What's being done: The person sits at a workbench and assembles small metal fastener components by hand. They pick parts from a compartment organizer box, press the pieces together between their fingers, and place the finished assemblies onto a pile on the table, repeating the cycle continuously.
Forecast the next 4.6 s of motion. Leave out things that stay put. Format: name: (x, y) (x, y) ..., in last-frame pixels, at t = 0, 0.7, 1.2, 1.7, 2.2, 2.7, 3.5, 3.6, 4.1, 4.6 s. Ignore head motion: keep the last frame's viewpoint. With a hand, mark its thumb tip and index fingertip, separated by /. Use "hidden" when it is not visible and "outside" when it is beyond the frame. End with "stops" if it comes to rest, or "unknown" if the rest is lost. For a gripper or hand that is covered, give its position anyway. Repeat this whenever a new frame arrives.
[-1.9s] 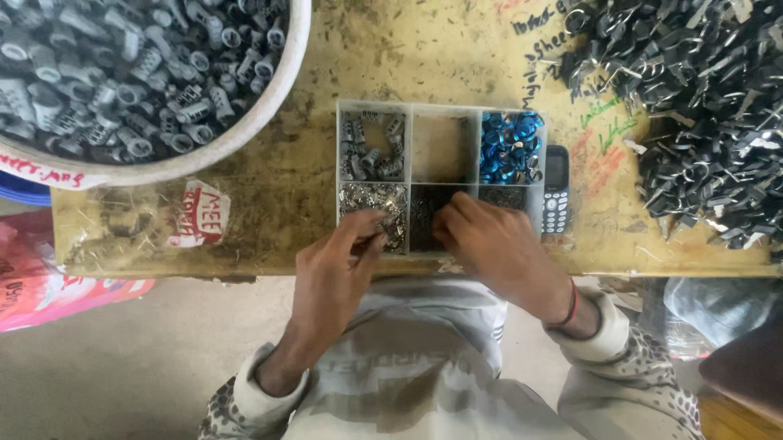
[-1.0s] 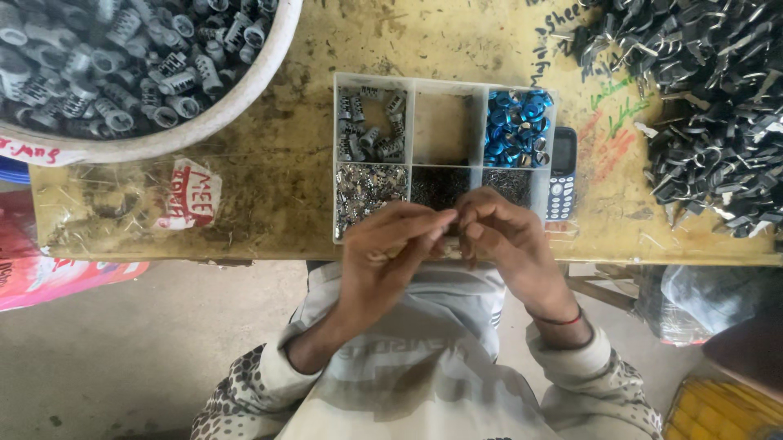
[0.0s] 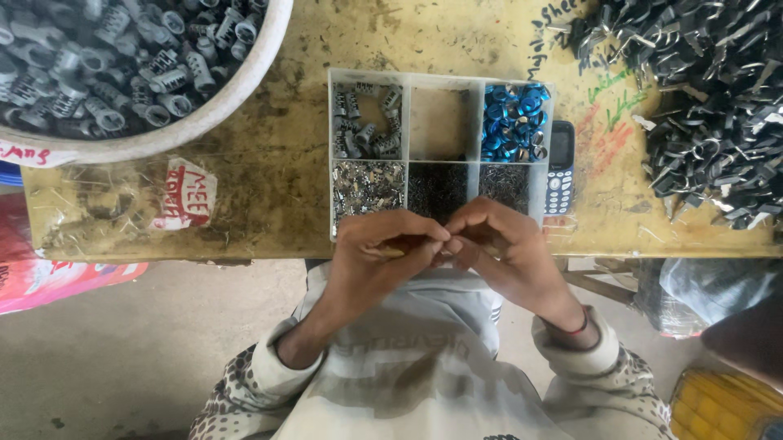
small silver metal clip: (445, 246) (438, 237) (436, 234) (457, 229) (451, 258) (405, 253) (405, 239) (389, 230) (432, 231) hidden
grey slotted lock barrel: hidden hidden hidden hidden hidden hidden hidden (371, 163) (439, 227) (448, 252)
left hand: (433, 241)/(444, 230) (429, 238)/(432, 227) (430, 230)/(433, 224) (448, 232)/(454, 228) (444, 260)/(449, 253) (401, 255)/(404, 252) (398, 242)/(401, 235) (382, 230)/(388, 227) (426, 239)/(422, 238) (435, 260)/(423, 257)
right hand: (456, 247)/(452, 231) (451, 234)/(448, 213) (505, 214)/(511, 203) (470, 242)/(477, 230) (463, 252)/(468, 240) (376, 114)/(366, 108) (377, 130)/(351, 111) (388, 169)/(362, 156) (454, 226)/(431, 207) (471, 248)/(445, 230)

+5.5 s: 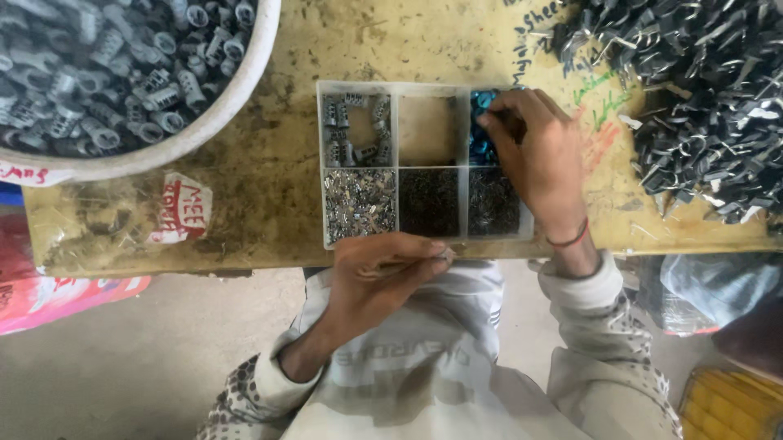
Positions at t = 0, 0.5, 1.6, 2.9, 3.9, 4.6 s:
grey slotted lock barrel: (447, 255) (442, 240) (449, 235) (427, 251) (448, 241) (454, 254)
shiny blue cap: hidden hidden (515, 136) (438, 251) (459, 243) (466, 257)
left hand: (435, 266)/(438, 251) (432, 249)/(435, 235) (446, 238)/(450, 231) (438, 260)/(439, 236) (453, 254)/(465, 228) (453, 259)/(472, 241)
right hand: (498, 119)/(506, 109) (491, 109)/(492, 97) (509, 154)/(516, 124) (706, 125)/(718, 121) (750, 136)/(745, 127) (602, 157)/(614, 141)

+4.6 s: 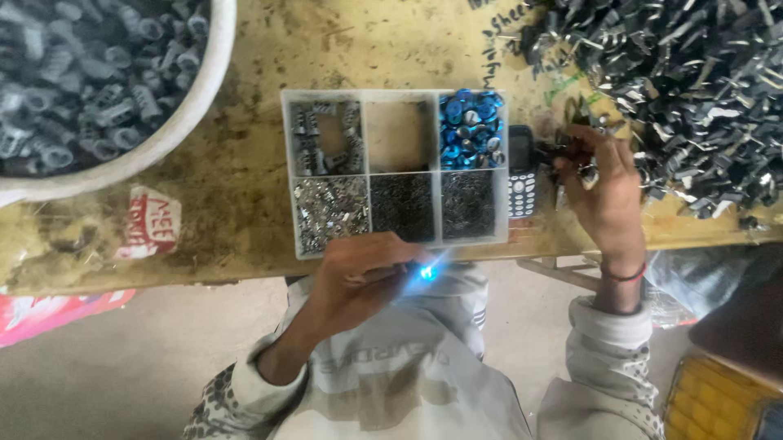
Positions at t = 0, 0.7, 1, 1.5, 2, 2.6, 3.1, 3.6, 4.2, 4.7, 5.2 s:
grey slotted lock barrel: (414, 269) (400, 260) (397, 260) hidden hidden hidden hidden hidden hidden hidden hidden
shiny blue cap: (426, 271) (412, 260) (408, 261) (460, 299) hidden hidden hidden hidden hidden hidden hidden
black-headed keys: (565, 152) (554, 163) (669, 170) (477, 283) hidden hidden hidden hidden hidden hidden hidden
left hand: (414, 273)/(430, 255) (407, 270)/(414, 247) (408, 268)/(414, 245) (453, 316)/(465, 281) (417, 311)/(436, 289) (339, 234)/(341, 216) (330, 241)/(326, 230) (323, 244)/(325, 232) (315, 251)/(316, 218) (326, 247)/(312, 228) (328, 235)/(324, 225)
right hand: (564, 163)/(574, 147) (557, 181)/(559, 161) (692, 165)/(695, 155) (492, 281)/(485, 260) (476, 303)/(425, 257) (580, 185)/(602, 145) (419, 238)/(402, 210) (408, 228)/(407, 216) (404, 216)/(408, 205) (402, 215)/(407, 205) (404, 223)/(406, 212)

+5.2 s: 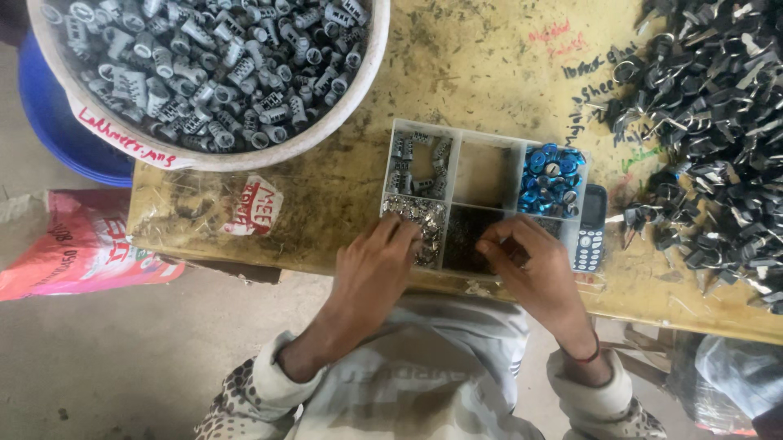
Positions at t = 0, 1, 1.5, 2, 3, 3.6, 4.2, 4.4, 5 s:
small silver metal clip: hidden (485, 272) (483, 282) (478, 278) (468, 269) (496, 269) (483, 271) (482, 275) (477, 280)
left hand: (414, 246)/(412, 235) (468, 274)/(478, 262) (471, 285)/(482, 269) (460, 289)/(466, 278) (464, 270)/(470, 262) (487, 270)/(493, 271) (470, 277)/(475, 272) (473, 279)/(478, 274) (466, 286)/(468, 277)
right hand: (485, 249)/(489, 239) (490, 269)/(475, 272) (487, 280)/(480, 276) (479, 284)/(478, 255) (538, 262)/(537, 242) (502, 287)/(508, 276) (492, 283)/(496, 275) (491, 283)/(494, 279) (480, 290)/(496, 275)

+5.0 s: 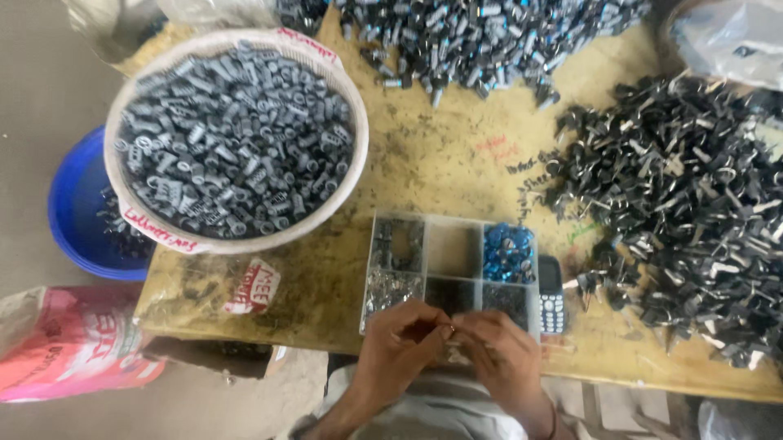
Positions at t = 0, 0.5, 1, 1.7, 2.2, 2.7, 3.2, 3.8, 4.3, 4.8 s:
small silver metal clip: (451, 328) hidden hidden (435, 310) hidden hidden hidden hidden hidden hidden
grey slotted lock barrel: hidden hidden hidden (445, 306) (437, 317) (448, 323) (446, 319) (457, 313) (460, 313) (470, 331)
shiny blue cap: hidden hidden hidden hidden hidden hidden hidden (525, 262) (510, 287) (479, 329)
left hand: (442, 331)/(444, 326) (428, 336)/(429, 336) (424, 334)/(426, 329) (428, 308)/(430, 312) (431, 322)/(428, 326) (449, 331)/(445, 311) (438, 329)/(441, 314) (448, 316)/(453, 313) (449, 331)/(463, 306) (451, 354)/(456, 340)
right hand: (456, 338)/(466, 320) (454, 309)/(443, 297) (403, 244)/(406, 234) (455, 313)/(443, 286) (467, 338)/(443, 304) (453, 343)/(451, 295) (512, 263)/(510, 255) (530, 253)/(514, 251) (518, 301)/(520, 266) (493, 334)/(482, 318)

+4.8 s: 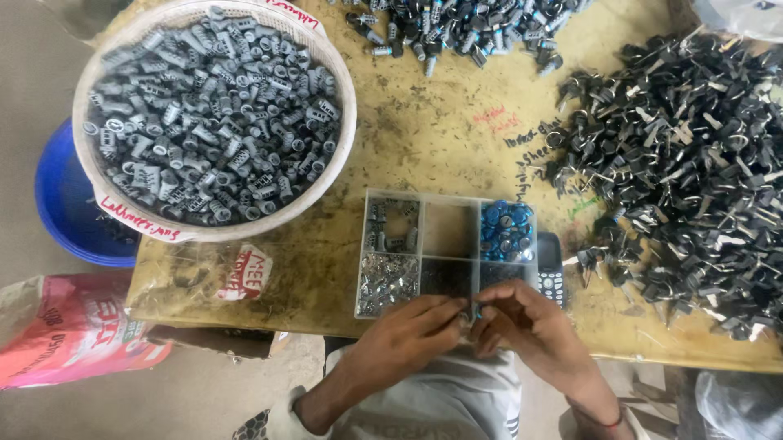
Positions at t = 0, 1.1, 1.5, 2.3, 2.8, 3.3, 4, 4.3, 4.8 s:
grey slotted lock barrel: (466, 314) (414, 307) (438, 298) hidden hidden (600, 237) stops
shiny blue cap: (476, 312) (424, 307) (447, 300) (492, 358) (544, 305) (600, 248) stops
black-headed keys: hidden hidden (690, 264) (671, 275) (659, 281) (596, 261) stops
left hand: (447, 340)/(451, 327) (438, 295)/(441, 280) (442, 300)/(449, 282) (482, 369)/(496, 351) (449, 319)/(454, 281) (391, 303)/(390, 295) (393, 289)/(392, 281) (422, 298)/(420, 292) (436, 302)/(440, 291)
right hand: (490, 318)/(478, 302) (556, 274)/(548, 257) (700, 265)/(704, 257) (519, 368)/(496, 323) (631, 298)/(653, 242) (460, 308)/(452, 279) (445, 293)/(441, 279) (452, 292)/(447, 286) (456, 299)/(452, 302)

